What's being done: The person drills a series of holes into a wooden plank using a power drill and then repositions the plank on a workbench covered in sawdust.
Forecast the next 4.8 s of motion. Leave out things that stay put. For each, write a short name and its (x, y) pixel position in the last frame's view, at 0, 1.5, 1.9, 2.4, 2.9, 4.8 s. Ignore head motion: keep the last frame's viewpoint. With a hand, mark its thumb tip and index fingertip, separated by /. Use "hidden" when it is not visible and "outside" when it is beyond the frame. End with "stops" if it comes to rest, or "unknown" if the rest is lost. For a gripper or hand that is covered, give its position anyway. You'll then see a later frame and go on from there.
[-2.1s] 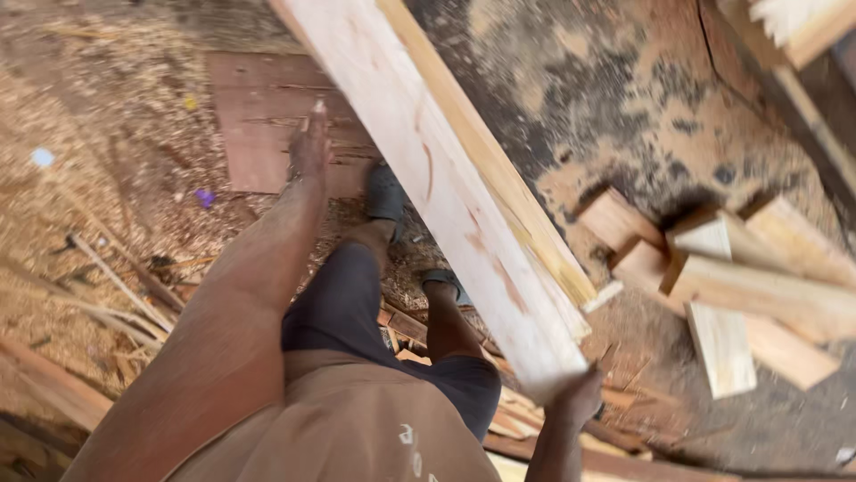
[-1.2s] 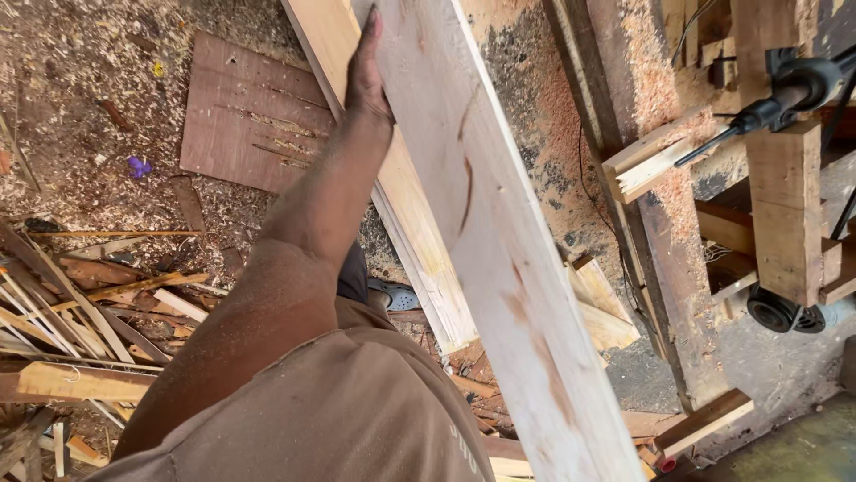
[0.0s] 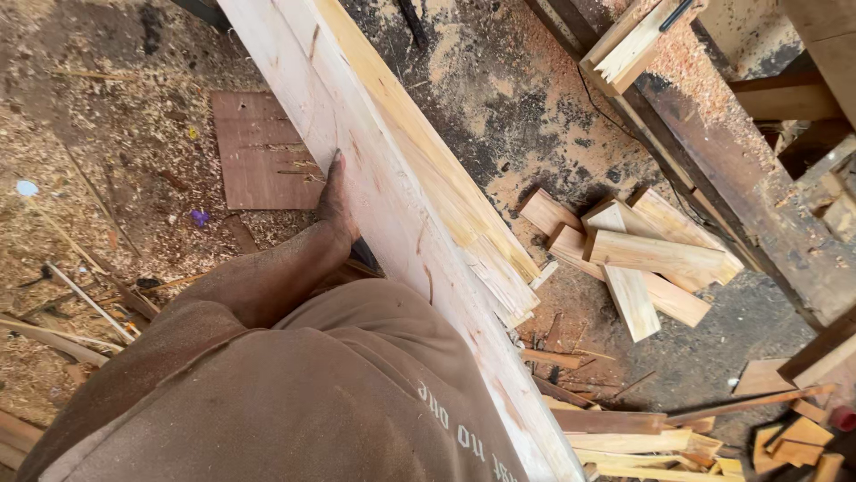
long pale wooden plank with brown streaks: (408, 234) (468, 110) (461, 125) (460, 117) (445, 106) (453, 106)
left hand: (337, 154)/(354, 152) (490, 74)/(482, 66) (479, 66)/(483, 51) (470, 54)/(460, 54) (515, 124)/(486, 86) (525, 108)/(496, 87)
right hand: (607, 329)/(587, 336) (609, 252)/(611, 273) (595, 244)/(594, 251) (606, 237)/(590, 244) (606, 210)/(602, 222) (621, 214)/(615, 229)

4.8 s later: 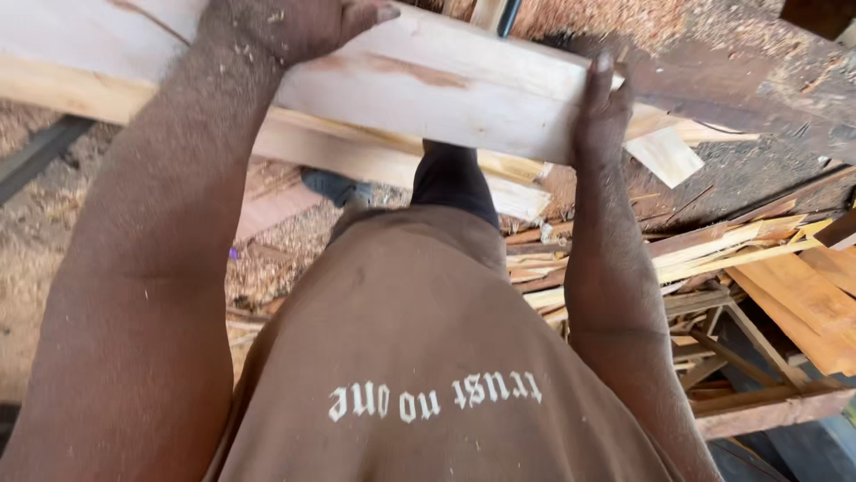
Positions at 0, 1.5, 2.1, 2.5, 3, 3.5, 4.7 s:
long pale wooden plank with brown streaks: (308, 74) (242, 80) (276, 68) (272, 66) (265, 36) (281, 52) (264, 9)
left hand: (383, 24)/(339, 10) outside outside outside (118, 71)/(46, 15) (41, 62)/(33, 24) outside
right hand: (602, 69)/(613, 76) (585, 90)/(596, 97) (587, 67)/(586, 76) (591, 57)/(600, 68) (590, 87)/(605, 78) (597, 82)/(598, 76) (565, 53)/(581, 45)

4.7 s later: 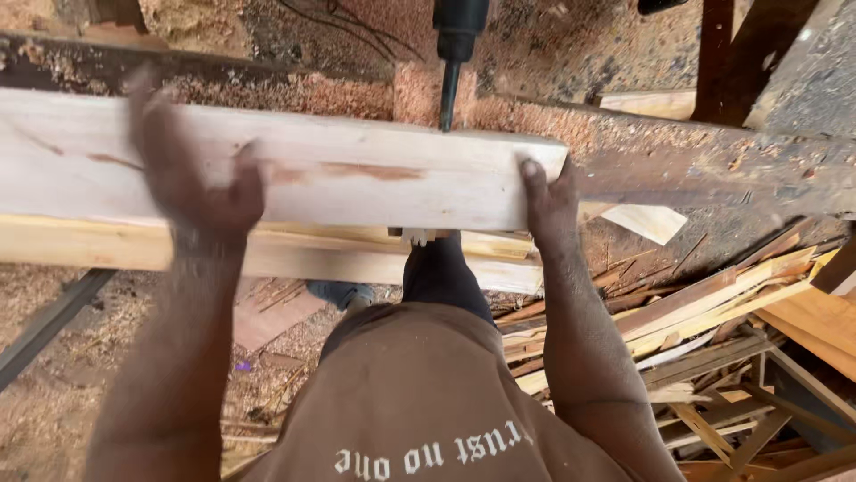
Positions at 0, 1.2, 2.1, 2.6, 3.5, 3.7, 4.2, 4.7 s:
long pale wooden plank with brown streaks: (281, 167) (293, 199) (305, 224) (319, 219) (301, 215) (304, 216) (308, 213) (310, 209)
left hand: (263, 148)/(187, 90) (342, 159)/(280, 124) (336, 204)/(281, 180) (338, 198)/(281, 179) (341, 189)/(281, 168) (342, 191)/(287, 170) (344, 188)/(290, 168) (340, 183)/(285, 166)
right hand: (526, 154)/(540, 142) (545, 169)/(576, 155) (515, 216)/(527, 206) (521, 216)/(529, 207) (520, 206)/(546, 206) (523, 204)/(545, 203) (528, 202)/(547, 201) (530, 193)/(545, 190)

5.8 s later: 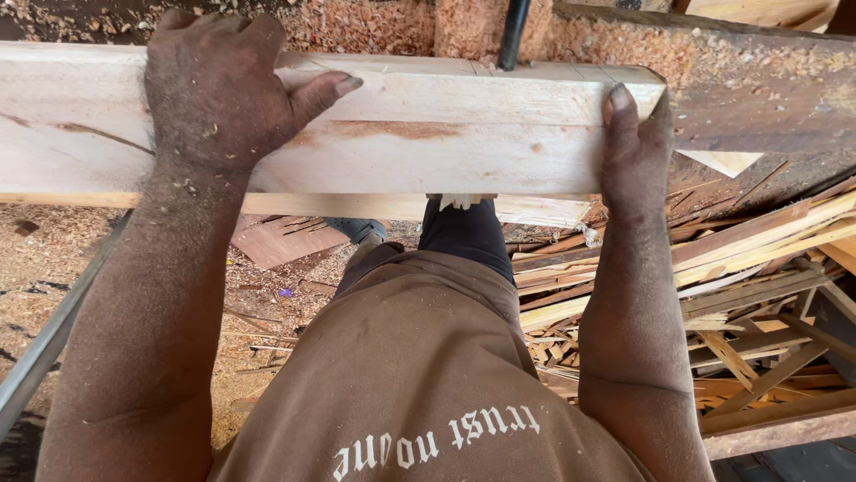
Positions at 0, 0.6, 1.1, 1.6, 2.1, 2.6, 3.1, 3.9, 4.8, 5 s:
long pale wooden plank with brown streaks: (308, 134) (301, 156) (299, 159) (278, 150) (281, 148) (276, 143) (273, 145) (260, 128) (260, 143) (264, 146)
left hand: (335, 90)/(265, 55) (328, 135)/(263, 86) (324, 138)/(255, 91) (318, 129)/(255, 88) (320, 126)/(243, 92) (309, 121)/(233, 92) (306, 116)/(231, 86) (282, 87)/(221, 57) (287, 116)/(218, 83) (296, 119)/(222, 80)
right hand: (623, 92)/(672, 96) (568, 141)/(582, 119) (569, 137)/(583, 119) (553, 133)/(573, 114) (553, 132)/(575, 113) (562, 124)/(584, 103) (567, 120)/(588, 103) (567, 101)/(621, 102) (541, 137)/(556, 117) (544, 131)/(556, 113)

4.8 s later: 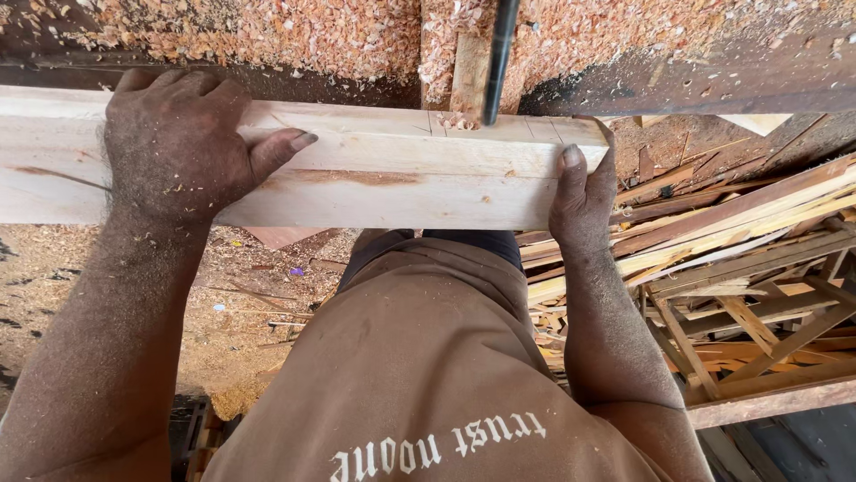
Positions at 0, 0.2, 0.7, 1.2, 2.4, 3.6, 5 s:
long pale wooden plank with brown streaks: (278, 171) (283, 175) (287, 173) (278, 170) (270, 186) (254, 178) (247, 199)
left hand: (305, 143)/(231, 110) (314, 144)/(234, 105) (304, 135)/(234, 115) (296, 132)/(223, 109) (294, 175)/(222, 129) (284, 166)/(210, 117) (274, 188)/(209, 130)
right hand: (575, 148)/(590, 119) (578, 144)/(590, 116) (580, 136)/(586, 108) (588, 126)/(598, 91) (560, 165)/(576, 138) (546, 143)/(565, 115) (538, 170)/(561, 142)

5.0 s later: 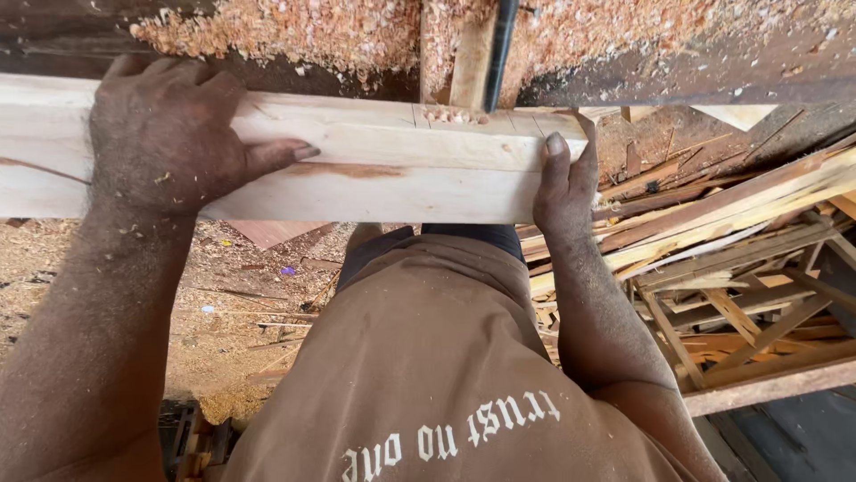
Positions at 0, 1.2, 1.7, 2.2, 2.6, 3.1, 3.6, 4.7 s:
long pale wooden plank with brown streaks: (267, 167) (282, 164) (281, 159) (285, 149) (285, 149) (268, 149) (271, 166) (273, 155)
left hand: (296, 155)/(228, 95) (302, 158)/(236, 87) (295, 154)/(221, 96) (297, 150)/(215, 109) (293, 149)/(202, 117) (285, 133)/(220, 80) (287, 153)/(222, 94) (293, 151)/(212, 100)
right hand: (560, 138)/(578, 113) (553, 127)/(562, 102) (566, 120)/(572, 93) (580, 107)/(582, 82) (581, 103)/(585, 78) (551, 118)/(560, 98) (541, 145)/(554, 114) (545, 122)/(557, 95)

